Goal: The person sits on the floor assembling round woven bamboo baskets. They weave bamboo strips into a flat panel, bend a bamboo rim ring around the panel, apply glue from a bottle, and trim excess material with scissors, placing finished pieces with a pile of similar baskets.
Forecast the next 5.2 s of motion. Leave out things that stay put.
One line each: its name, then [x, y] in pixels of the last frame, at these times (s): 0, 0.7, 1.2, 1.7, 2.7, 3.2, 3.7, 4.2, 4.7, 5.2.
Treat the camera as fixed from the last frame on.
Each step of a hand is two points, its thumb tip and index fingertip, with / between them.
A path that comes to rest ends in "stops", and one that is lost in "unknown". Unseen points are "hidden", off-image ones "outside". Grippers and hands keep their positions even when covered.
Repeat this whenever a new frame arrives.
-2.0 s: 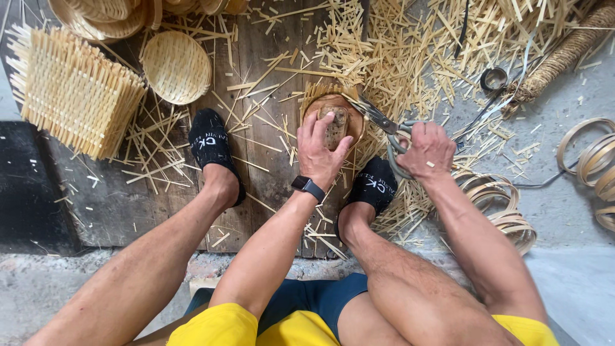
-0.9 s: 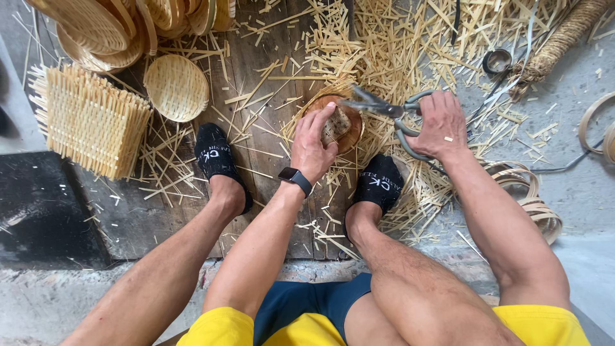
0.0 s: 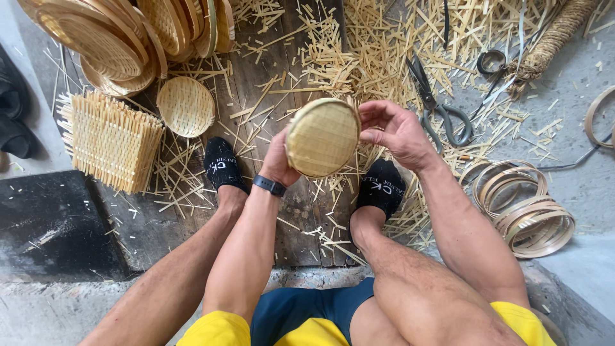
thin bamboo rim ring: hidden hidden hidden hidden [581, 204] [427, 130] [383, 84] [360, 7] stops
bamboo rim ring with joint: hidden hidden hidden hidden hidden [566, 170] [405, 152] [412, 218] [398, 205] [360, 156]
left hand: [293, 127]/[312, 126] [304, 124]/[296, 113] [347, 168]/[322, 103] [336, 172]/[318, 112] [423, 195]/[425, 173] [383, 118]/[395, 127] [389, 115]/[396, 123] [388, 102]/[391, 167] [362, 105]/[372, 156] [324, 102]/[321, 132]
right hand: [360, 137]/[358, 106] [348, 145]/[350, 132] [344, 138]/[343, 127] [333, 140]/[341, 125] [515, 194]/[522, 201] [532, 180]/[535, 181] [431, 161]/[440, 141] [408, 187]/[404, 177] [379, 166]/[383, 155] [399, 96]/[384, 126]

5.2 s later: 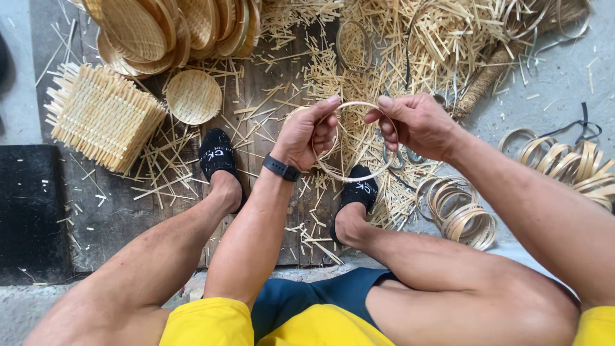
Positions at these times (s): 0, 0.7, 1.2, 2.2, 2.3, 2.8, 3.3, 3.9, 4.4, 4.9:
round wooden mold with block handle: hidden hidden hidden hidden hidden hidden hidden [315, 124] [308, 138] [309, 134]
round woven bamboo panel: [309, 138] [309, 138] [309, 138] [309, 133] [309, 135] [315, 139] [315, 137] [319, 116] hidden hidden
bamboo rim ring with joint: [355, 141] [313, 133] [310, 135] [311, 135] [310, 136] [315, 143] [314, 140] [312, 138] [311, 137] [318, 111]
left hand: [333, 99]/[328, 120] [279, 108]/[283, 112] [286, 130]/[281, 126] [288, 131]/[284, 121] [287, 131]/[284, 123] [321, 105]/[319, 106] [325, 101]/[318, 109] [323, 146]/[324, 146] [316, 140]/[286, 123] [307, 106]/[293, 90]
right hand: [386, 99]/[373, 121] [341, 122]/[343, 119] [331, 123]/[332, 117] [327, 124]/[330, 118] [328, 124]/[331, 118] [312, 161]/[309, 177] [312, 158]/[308, 172] [355, 140]/[337, 142] [329, 143]/[333, 140] [343, 111]/[351, 110]

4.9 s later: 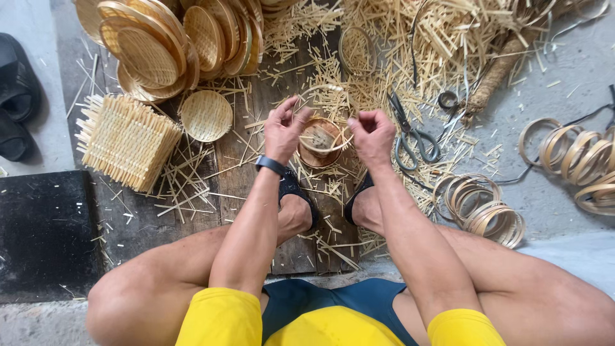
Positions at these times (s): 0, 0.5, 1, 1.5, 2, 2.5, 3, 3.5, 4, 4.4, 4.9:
bamboo rim ring with joint: [324, 118] [362, 140] [381, 176] [367, 188] [364, 180] [362, 172] [361, 104] [361, 149] [356, 158] [361, 156] [356, 159]
left hand: [313, 115]/[299, 100] [332, 127]/[342, 103] [376, 158]/[377, 165] [366, 183]/[364, 180] [360, 200]/[359, 202] [353, 160]/[358, 159] [349, 127]/[349, 124] [344, 141]/[346, 153] [350, 163]/[349, 169] [347, 151]/[351, 163] [335, 135]/[345, 144]
right hand: [349, 116]/[357, 115] [377, 121]/[364, 111] [387, 161]/[372, 160] [372, 179]/[374, 188] [364, 198]/[374, 207] [367, 159]/[363, 160] [363, 136]/[362, 115] [367, 156]/[359, 139] [365, 175]/[362, 166] [364, 166]/[359, 146] [374, 148]/[366, 129]

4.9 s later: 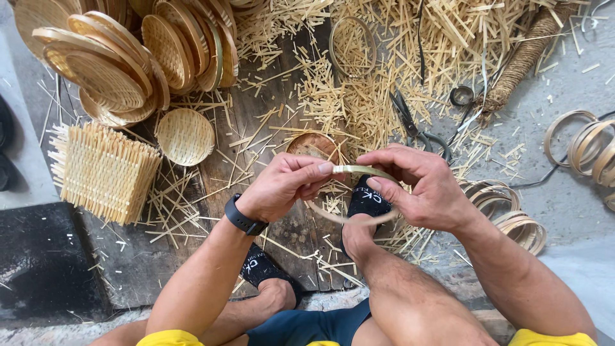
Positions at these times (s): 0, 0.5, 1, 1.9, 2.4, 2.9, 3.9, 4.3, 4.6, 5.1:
bamboo rim ring with joint: [352, 195] [350, 203] [349, 202] [481, 251] [526, 293] [498, 269] [444, 195] [370, 181] [403, 200] [386, 210]
white glue bottle with red cap: hidden hidden hidden outside hidden hidden [492, 227] [452, 209] [455, 218] [424, 236]
left hand: [325, 166]/[339, 173] [335, 186]/[340, 197] [345, 202]/[348, 207] [445, 274]/[456, 261] [469, 267]/[499, 247] [455, 256]/[482, 232] [386, 176]/[403, 167] [409, 210]/[410, 195] [392, 203]/[398, 191] [373, 220]/[368, 217]
right hand: [372, 184]/[362, 161] [356, 198]/[352, 179] [349, 215]/[359, 204] outside unknown

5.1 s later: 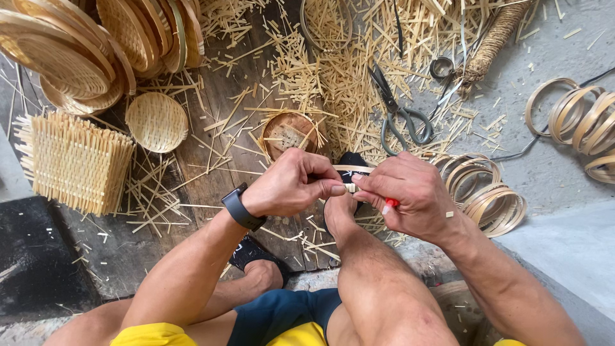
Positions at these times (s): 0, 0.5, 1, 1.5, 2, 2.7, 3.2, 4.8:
bamboo rim ring with joint: [354, 179] [351, 180] [345, 183] [342, 156] [322, 144] [320, 142] [332, 136] [380, 120]
white glue bottle with red cap: [391, 202] [414, 173] [420, 162] [423, 145] [393, 162] [379, 166] [458, 153] hidden
left hand: [342, 190]/[338, 187] [333, 169]/[340, 175] [309, 142]/[323, 148] [304, 149]/[315, 139] [321, 149]/[320, 132] [330, 154]/[327, 139] [337, 144]/[336, 131] [350, 90]/[363, 80]
right hand: [359, 196]/[361, 185] [374, 183]/[371, 159] [381, 168]/[376, 147] [396, 158]/[409, 122] [380, 167]/[388, 134] [366, 167]/[371, 140] [456, 163]/[462, 132] unknown

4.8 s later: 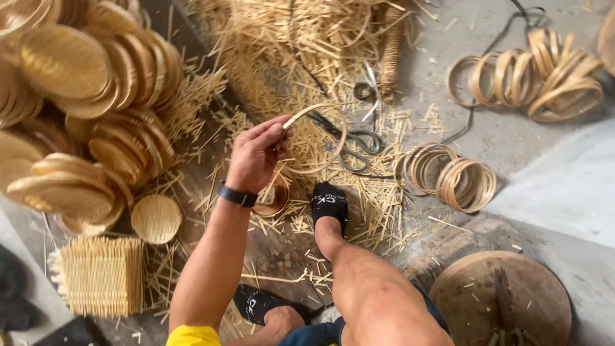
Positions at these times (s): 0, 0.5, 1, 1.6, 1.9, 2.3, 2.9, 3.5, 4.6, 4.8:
bamboo rim ring with joint: [310, 139] [337, 166] [313, 203] [311, 209] [315, 209] [306, 194] [274, 167] [282, 186] [304, 179] [299, 166]
left hand: [275, 127]/[285, 116] [300, 144]/[311, 140] [292, 179]/[297, 174] [266, 161]/[282, 190] [265, 159]/[282, 187] [258, 150]/[273, 164] [241, 153]/[252, 160] [258, 159]/[252, 175] [263, 166]/[272, 184] [258, 177]/[277, 183]

